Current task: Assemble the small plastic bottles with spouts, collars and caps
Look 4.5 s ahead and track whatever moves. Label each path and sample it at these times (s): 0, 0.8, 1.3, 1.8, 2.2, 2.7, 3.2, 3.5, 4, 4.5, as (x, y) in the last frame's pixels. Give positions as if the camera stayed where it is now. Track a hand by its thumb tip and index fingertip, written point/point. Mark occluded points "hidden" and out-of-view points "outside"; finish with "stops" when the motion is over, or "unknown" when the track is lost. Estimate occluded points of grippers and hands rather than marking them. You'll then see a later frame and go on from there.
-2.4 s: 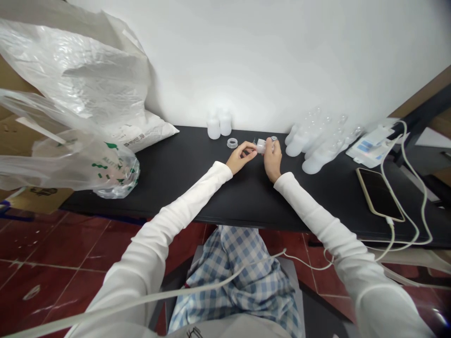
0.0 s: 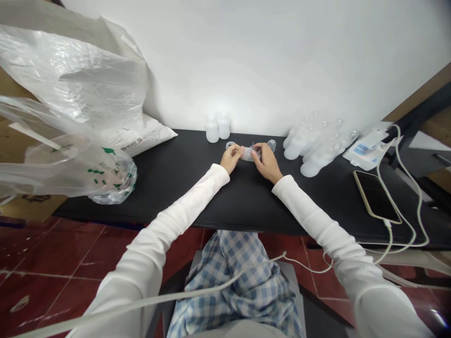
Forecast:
white plastic collar ring: (245, 153) (230, 150) (231, 151) (241, 152) (244, 153) (239, 158) (233, 152) (228, 153) hidden hidden
clear pointed spout: hidden (237, 151) (237, 151) (245, 155) (248, 155) (244, 159) (255, 155) stops
clear dome cap: (255, 154) (273, 139) (271, 144) stops
left hand: (248, 144)/(241, 154) (228, 140)/(223, 150) (228, 142)/(224, 151) (244, 145)/(239, 152) (246, 146)/(240, 151) (241, 145)/(240, 158) (238, 155)/(230, 148) (231, 154)/(229, 150) (231, 155)/(235, 145) (228, 152)/(229, 139)
right hand: (250, 153)/(251, 150) (269, 143)/(273, 132) (268, 145)/(268, 135) (244, 159)/(244, 156) (246, 160)/(250, 153) (246, 163)/(241, 164) (255, 158)/(253, 154) (254, 157)/(255, 148) (287, 138)/(297, 125) (288, 136)/(286, 131)

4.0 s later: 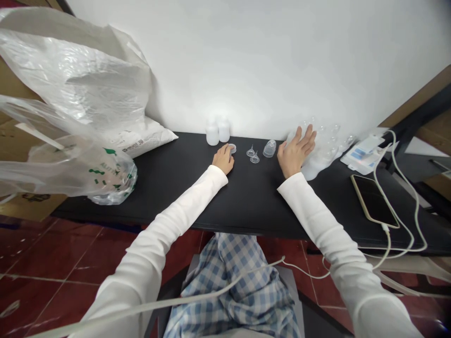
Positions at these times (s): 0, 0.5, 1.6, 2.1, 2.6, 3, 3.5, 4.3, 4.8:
small translucent plastic bottle: (287, 154) (283, 154) (238, 158) (236, 160) (225, 150) (216, 144) (218, 145) (230, 154) (228, 151)
clear dome cap: hidden (297, 141) (263, 163) (263, 164) (272, 154) (288, 141) (272, 145) stops
white plastic collar ring: hidden hidden (254, 162) (249, 164) (240, 149) (231, 138) (233, 140) (244, 158) (243, 155)
clear pointed spout: hidden hidden hidden (255, 166) (247, 149) (237, 134) (240, 137) (250, 160) (249, 158)
left hand: (231, 158)/(235, 148) (228, 155)/(229, 142) (239, 150)/(237, 150) (231, 146)/(233, 154) (216, 135)/(220, 144) (205, 134)/(210, 141) (208, 136)/(213, 142) (222, 139)/(226, 146) (219, 139)/(224, 147)
right hand: (286, 142)/(295, 130) (287, 140)/(285, 135) (262, 151)/(259, 161) (261, 161)/(263, 160) (274, 153)/(270, 149) (277, 140)/(288, 133) (272, 143)/(268, 138) (245, 164)/(243, 151) (243, 163)/(240, 151)

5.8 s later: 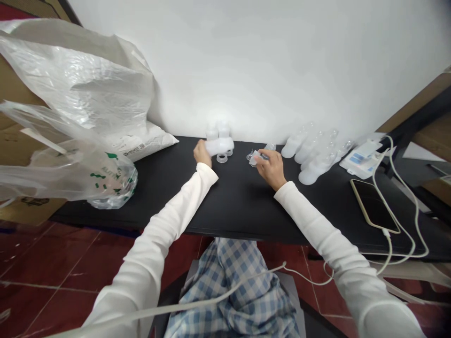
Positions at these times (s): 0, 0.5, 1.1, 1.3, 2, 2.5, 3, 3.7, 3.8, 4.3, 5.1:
small translucent plastic bottle: (218, 146) (206, 136) (212, 141) stops
white plastic collar ring: (256, 157) (258, 150) (255, 152) (251, 153) (242, 163) (239, 164) (238, 160) (233, 158) (233, 159) hidden hidden
clear pointed spout: (263, 158) (262, 155) (260, 156) (256, 158) (246, 164) (244, 165) (259, 166) stops
small translucent plastic bottle: (309, 174) (309, 174) (309, 174) (309, 174) (309, 174) (309, 174) (309, 174) (309, 174) (306, 175) (284, 153) (229, 156)
clear dome cap: hidden hidden hidden hidden hidden hidden hidden hidden (331, 154) (324, 141) (256, 165)
white plastic collar ring: hidden hidden hidden hidden hidden hidden hidden hidden hidden (305, 145) (247, 161)
clear pointed spout: hidden hidden hidden hidden hidden hidden hidden hidden hidden (316, 143) (252, 163)
left hand: (200, 136)/(208, 141) (213, 142)/(199, 138) (215, 150)/(208, 142) (212, 151)/(207, 141) (243, 151)/(244, 162) (241, 148)/(240, 163) (243, 164)/(237, 157) (234, 163)/(232, 159) (233, 163)/(232, 159) (250, 169)/(248, 149) (222, 138)/(229, 150)
right hand: (255, 160)/(252, 156) (253, 158)/(259, 141) (251, 159)/(257, 151) (248, 160)/(254, 154) (245, 161)/(249, 165) (249, 166)/(241, 170) (257, 169)/(257, 164) (320, 145)/(322, 145) (316, 150)/(320, 148) (309, 130)/(314, 134) (249, 170)/(248, 171)

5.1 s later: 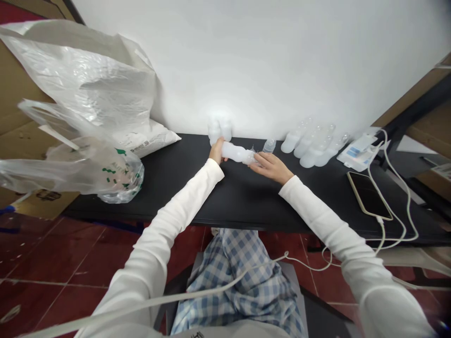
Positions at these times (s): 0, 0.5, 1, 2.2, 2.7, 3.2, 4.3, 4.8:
small translucent plastic bottle: (231, 151) (233, 151) (221, 141) hidden (208, 137) stops
clear dome cap: (257, 160) (260, 153) (272, 155) (268, 155) (260, 152) (256, 155) (249, 153) (279, 136)
white plastic collar ring: (248, 157) (250, 152) (264, 151) (259, 153) (251, 152) (247, 155) (240, 151) (229, 148)
clear pointed spout: (254, 159) (257, 153) (269, 154) (265, 154) hidden hidden hidden (234, 150)
left hand: (224, 134)/(231, 146) (222, 136)/(229, 146) (204, 131)/(213, 140) unknown
right hand: (250, 165)/(250, 166) (251, 160)/(253, 150) (259, 154)/(265, 154) (260, 156)/(264, 148) (255, 146)/(258, 153) (255, 148)/(257, 156) (245, 159)/(240, 153) (274, 139)/(271, 129)

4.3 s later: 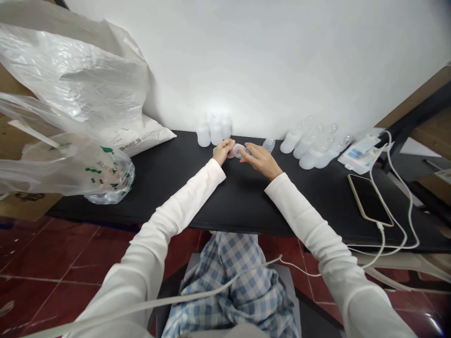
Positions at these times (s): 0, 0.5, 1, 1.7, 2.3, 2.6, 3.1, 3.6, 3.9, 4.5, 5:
clear pointed spout: (259, 164) (259, 164) (259, 164) (259, 164) (264, 155) (262, 152) stops
clear dome cap: (247, 153) (279, 136) (271, 141) (275, 141) stops
white plastic collar ring: (237, 150) (226, 147) (227, 148) (229, 150) (229, 150) (231, 146) (232, 148) (244, 149) (242, 156) (215, 147) (207, 149)
clear pointed spout: hidden (231, 149) (233, 150) (235, 151) (235, 152) (237, 149) (238, 151) (249, 154) (248, 158) (267, 150) (269, 158)
left hand: (240, 139)/(232, 150) (222, 133)/(217, 148) unknown
right hand: (242, 159)/(238, 152) (273, 139)/(270, 127) (267, 145)/(270, 135) (268, 145)/(273, 134) (259, 156)/(262, 145) (261, 152)/(260, 143) (257, 151)/(258, 150) (245, 157)/(245, 154) (245, 159)/(250, 162) (263, 150)/(267, 150) (274, 147)/(278, 152)

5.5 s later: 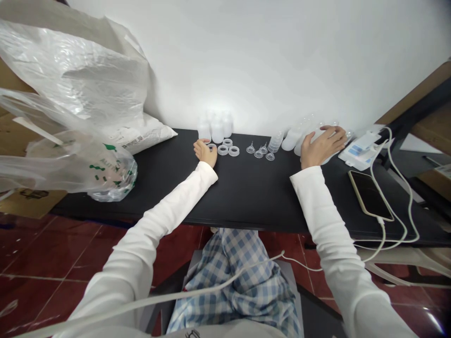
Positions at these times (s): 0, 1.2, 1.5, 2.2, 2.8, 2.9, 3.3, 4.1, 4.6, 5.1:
small translucent plastic bottle: (314, 150) (238, 154) (239, 159) (233, 151) (231, 151) (231, 150) (225, 142) (200, 137) stops
white plastic collar ring: hidden (252, 161) (252, 163) (251, 151) (249, 151) (249, 151) (252, 147) (251, 154) (252, 152) (256, 151)
clear dome cap: (331, 136) (260, 164) (260, 165) (263, 151) (259, 152) (259, 152) (261, 149) (260, 154) (261, 151) (263, 152)
left hand: (213, 149)/(208, 142) (235, 148)/(234, 142) (233, 145)/(232, 150) (227, 139)/(230, 151) (224, 136)/(226, 148) (224, 136)/(226, 148) (208, 130)/(217, 142) (206, 149)/(194, 142) (242, 153)/(240, 145) (257, 154)/(252, 157)
right hand: (314, 133)/(322, 125) (258, 147)/(252, 156) (256, 149)/(251, 155) (256, 152)/(258, 144) (247, 161)/(249, 144) (249, 158)/(251, 145) (254, 152)/(254, 146) (251, 153)/(255, 148) (258, 143)/(257, 152) (263, 141)/(260, 155)

